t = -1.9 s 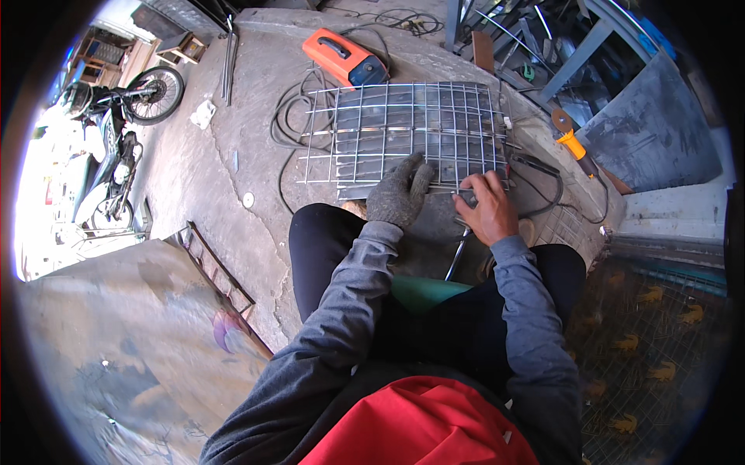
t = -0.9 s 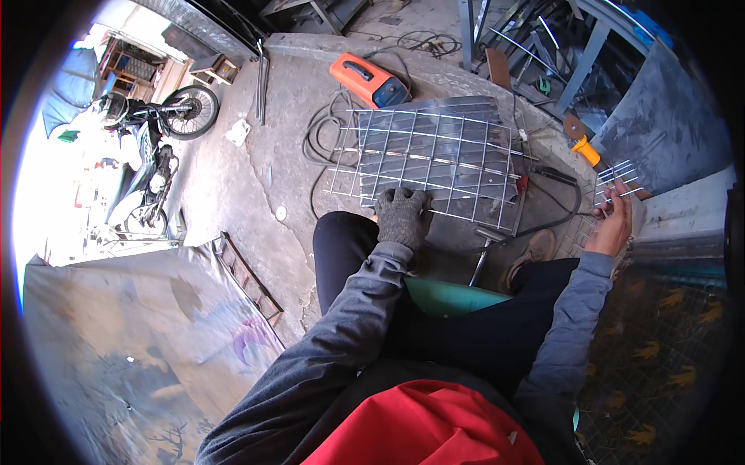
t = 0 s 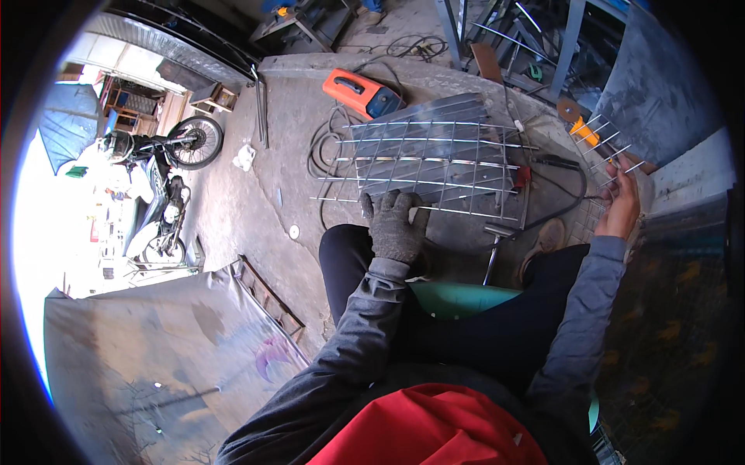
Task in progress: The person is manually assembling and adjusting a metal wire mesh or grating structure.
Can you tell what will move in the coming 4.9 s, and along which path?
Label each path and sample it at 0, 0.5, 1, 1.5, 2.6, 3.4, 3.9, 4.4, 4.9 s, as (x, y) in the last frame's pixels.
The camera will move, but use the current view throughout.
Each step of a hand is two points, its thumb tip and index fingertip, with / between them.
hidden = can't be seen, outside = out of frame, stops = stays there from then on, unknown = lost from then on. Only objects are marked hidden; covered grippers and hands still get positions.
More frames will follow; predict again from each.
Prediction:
small wire mesh piece: (603, 149) (597, 147) (588, 140) (474, 180) (470, 188) (467, 183) (473, 181) (472, 175) (497, 168)
left hand: (429, 210)/(419, 207) (392, 103)/(379, 100) (432, 105)/(420, 96) (373, 179)/(373, 178) (439, 214)/(446, 226) (447, 211)/(456, 229) stops
right hand: (622, 171)/(621, 156) (618, 170)/(618, 154) (616, 169)/(613, 152) (539, 182)/(523, 169) (516, 190)/(521, 188) (514, 181)/(519, 174) (522, 179)/(525, 167) (522, 174)/(524, 166) (566, 163)/(564, 151)

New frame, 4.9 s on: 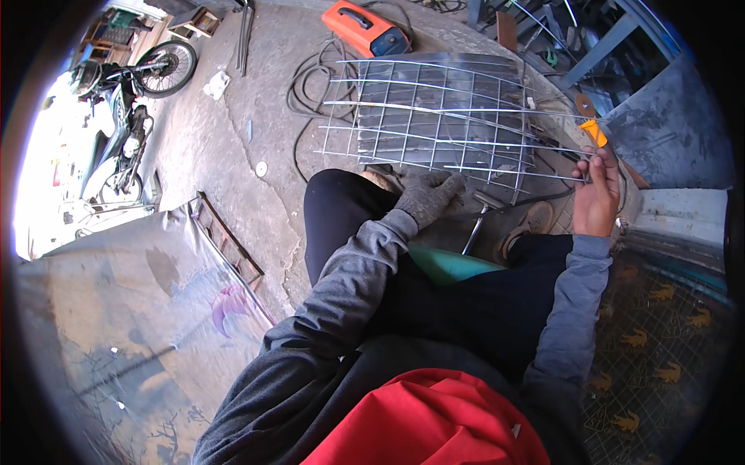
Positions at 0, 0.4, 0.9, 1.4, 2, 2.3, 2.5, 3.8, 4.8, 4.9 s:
large wire mesh panel: (427, 116) (427, 117) (431, 115) (427, 114) (427, 114) (427, 114) (427, 114) (382, 103) (448, 77) (457, 81)
small wire mesh piece: (524, 143) (548, 152) (539, 219) (481, 186) (460, 169) (466, 155) (503, 149) (572, 132) (502, 130) (498, 124)
left hand: (462, 178)/(462, 193) (474, 199)/(475, 190) (451, 178)/(476, 161) (445, 155)/(472, 169) (422, 141)/(450, 149) (419, 143)/(445, 142) (456, 166)/(468, 175) (383, 131)/(359, 115) (385, 130)/(384, 92) (392, 132)/(390, 96)
right hand: (597, 162)/(598, 150) (624, 174)/(625, 161) (588, 182)/(586, 172) (551, 161)/(547, 154) (509, 184)/(507, 174) (527, 176)/(525, 170) (569, 156)/(568, 151) (620, 151)/(619, 148) (544, 144)/(554, 134) (555, 134)/(556, 130)

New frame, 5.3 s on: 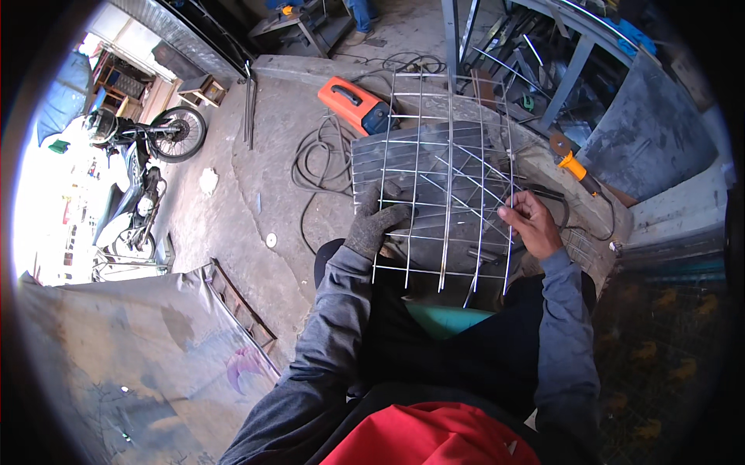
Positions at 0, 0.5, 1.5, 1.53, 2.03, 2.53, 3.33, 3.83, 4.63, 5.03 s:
large wire mesh panel: (448, 177) (450, 200) (441, 193) (444, 193) (438, 192) (414, 187) (435, 190) stops
small wire mesh piece: (469, 186) (469, 186) (476, 188) (479, 189) (477, 191) (521, 187) (494, 203) (501, 203) (499, 199) (500, 194)
left hand: (401, 206)/(397, 193) (418, 212)/(403, 223) (390, 210)/(380, 205) (391, 209)/(380, 203) (396, 234)/(388, 234) (379, 226)/(391, 228) (442, 252)/(448, 258) stops
right hand: (502, 211)/(509, 208) (494, 219)/(504, 220) (531, 197)/(532, 191) (532, 198)/(534, 192) (526, 197)/(536, 198) (572, 188)/(572, 186) (537, 209)/(538, 209) (544, 204)/(548, 204) (542, 198)/(545, 198) (545, 198)/(547, 197)

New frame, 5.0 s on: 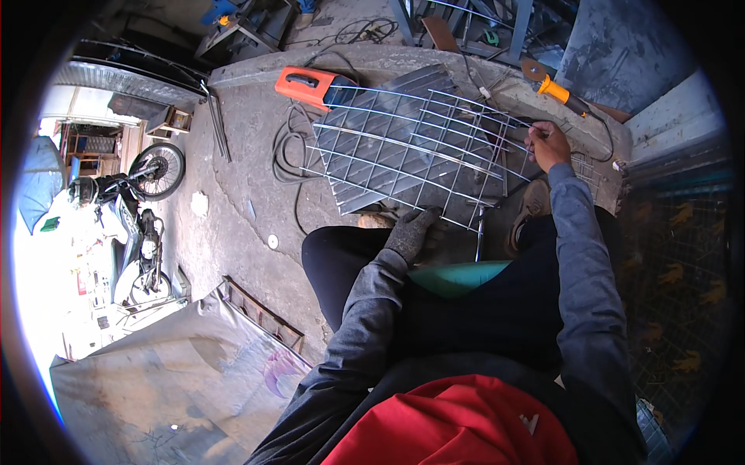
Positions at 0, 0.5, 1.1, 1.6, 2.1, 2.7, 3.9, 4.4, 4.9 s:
small wire mesh piece: (477, 135) (477, 132) (464, 107) (471, 138) (471, 140) (472, 140) (459, 154) (461, 151) (463, 147)
right hand: (529, 128)/(532, 127) (534, 118)/(533, 112) (540, 129)/(538, 116) (522, 182)/(525, 171) (521, 188)/(523, 177) (518, 189)/(523, 180) (504, 202)/(508, 190) stops

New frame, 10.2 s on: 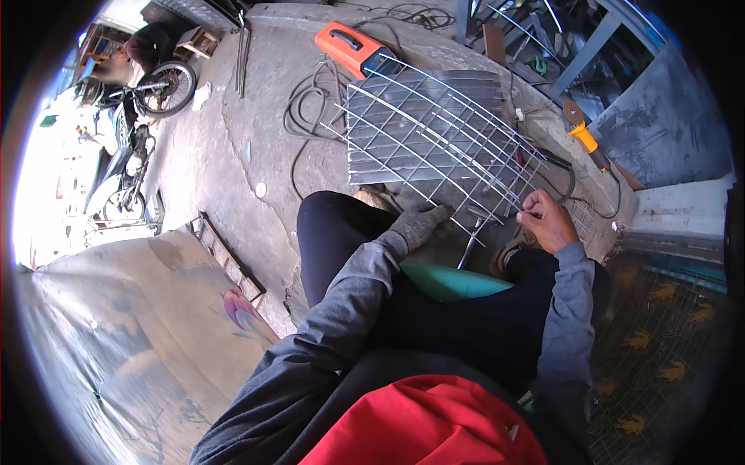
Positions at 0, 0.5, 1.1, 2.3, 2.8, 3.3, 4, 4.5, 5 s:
large wire mesh panel: (428, 142) (426, 138) (424, 137) (449, 147) (496, 157) (464, 149) (438, 151) stops
small wire mesh piece: (487, 149) (486, 149) (559, 141) (584, 129) (425, 148) (334, 131) (299, 283) hidden hidden
left hand: (450, 206)/(450, 222) (451, 207)/(454, 216) (452, 209)/(449, 220) (390, 182)/(387, 184) (383, 176)/(411, 169) (290, 156)/(308, 139) (290, 271)/(288, 276) (326, 269)/(329, 270) (245, 168)/(243, 160)
right hand: (519, 218)/(529, 208) (517, 217)/(522, 219) (623, 182)/(616, 181) (639, 198)/(631, 195) (503, 164)/(494, 168) (426, 195)/(429, 194) (513, 191)/(506, 189) (620, 199)/(613, 195) (529, 290)/(528, 292)

